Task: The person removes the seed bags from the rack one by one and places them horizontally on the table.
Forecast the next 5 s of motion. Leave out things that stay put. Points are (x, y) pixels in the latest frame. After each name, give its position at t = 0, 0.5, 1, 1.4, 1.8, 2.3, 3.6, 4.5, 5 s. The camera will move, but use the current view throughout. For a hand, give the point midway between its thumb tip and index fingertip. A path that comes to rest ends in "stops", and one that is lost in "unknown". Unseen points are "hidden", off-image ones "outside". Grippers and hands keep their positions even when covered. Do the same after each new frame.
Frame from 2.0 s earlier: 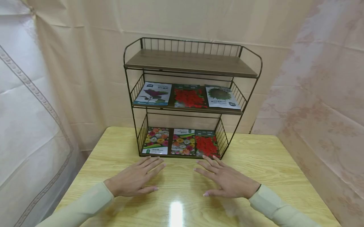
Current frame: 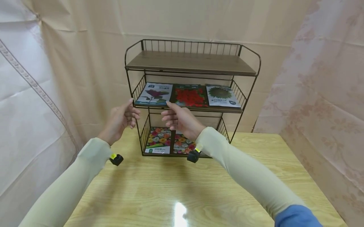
white seed packet with purple plant: (155, 94) (156, 94) (156, 95) (156, 96) (157, 96) (155, 100) (152, 114) (145, 126) (144, 134)
left hand: (137, 106) (142, 106) (143, 108) (143, 110) (145, 111) (142, 118) (137, 137) (129, 153) (127, 161)
right hand: (166, 109) (162, 108) (163, 110) (164, 111) (165, 114) (165, 121) (165, 138) (159, 154) (157, 161)

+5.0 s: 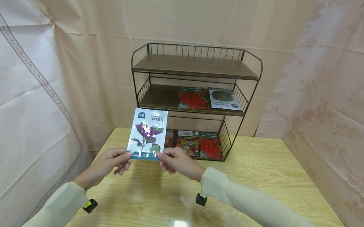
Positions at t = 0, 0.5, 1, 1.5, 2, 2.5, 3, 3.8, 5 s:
white seed packet with purple plant: (147, 134) (145, 144) (142, 150) (139, 157) (139, 161) (137, 165) (133, 168) (125, 174) (116, 182)
left hand: (131, 159) (128, 169) (125, 175) (123, 182) (122, 186) (120, 189) (115, 192) (107, 198) (99, 204)
right hand: (160, 161) (156, 170) (153, 176) (151, 183) (149, 186) (147, 191) (142, 194) (133, 199) (123, 205)

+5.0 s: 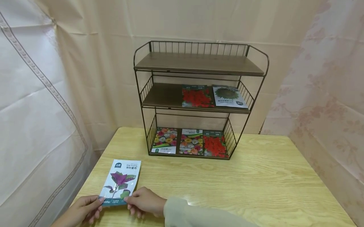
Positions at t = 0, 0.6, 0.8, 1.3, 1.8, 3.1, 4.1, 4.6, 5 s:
white seed packet with purple plant: (121, 182) (120, 183) (121, 183) (121, 184) (120, 188) (118, 188) (122, 192) stops
left hand: (105, 204) (104, 205) (105, 205) (105, 203) (102, 205) (99, 205) (124, 181) (135, 169) (141, 162)
right hand: (128, 205) (127, 208) (128, 208) (128, 208) (127, 211) (127, 211) (143, 183) (154, 168) (162, 160)

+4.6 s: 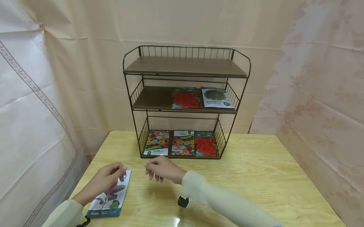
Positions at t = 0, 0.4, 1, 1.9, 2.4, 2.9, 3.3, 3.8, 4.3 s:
left hand: (127, 171) (133, 164) (142, 153) (160, 136) (166, 129) (175, 119) (175, 115) (176, 114) (179, 114)
right hand: (146, 169) (153, 161) (164, 149) (182, 133) (190, 122) (198, 114) (201, 110) (198, 111) (198, 113)

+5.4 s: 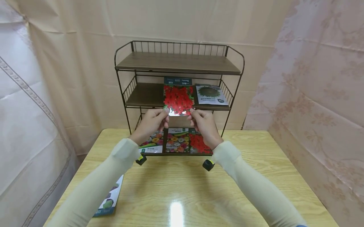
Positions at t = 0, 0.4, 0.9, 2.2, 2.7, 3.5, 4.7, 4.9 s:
green seed packet with red flowers: (179, 96) (178, 99) (172, 101) (160, 111) (156, 116) (149, 129) (141, 153) (140, 156)
left hand: (169, 116) (167, 119) (161, 124) (148, 137) (143, 144) (135, 159) (127, 181) (126, 183)
right hand: (190, 114) (189, 118) (184, 123) (173, 136) (169, 142) (162, 156) (154, 180) (152, 182)

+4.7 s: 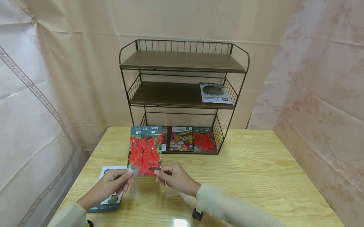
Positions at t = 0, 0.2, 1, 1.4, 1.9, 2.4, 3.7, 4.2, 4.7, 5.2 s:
green seed packet with red flowers: (145, 151) (144, 154) (141, 165) (143, 171) (142, 177) (141, 183) (141, 187) stops
left hand: (131, 178) (131, 180) (127, 192) (127, 197) (126, 204) (124, 209) (124, 218) (123, 217) (124, 214) (131, 205)
right hand: (157, 177) (156, 180) (151, 191) (152, 197) (152, 202) (151, 207) (152, 212) (151, 213) (150, 213) (148, 207)

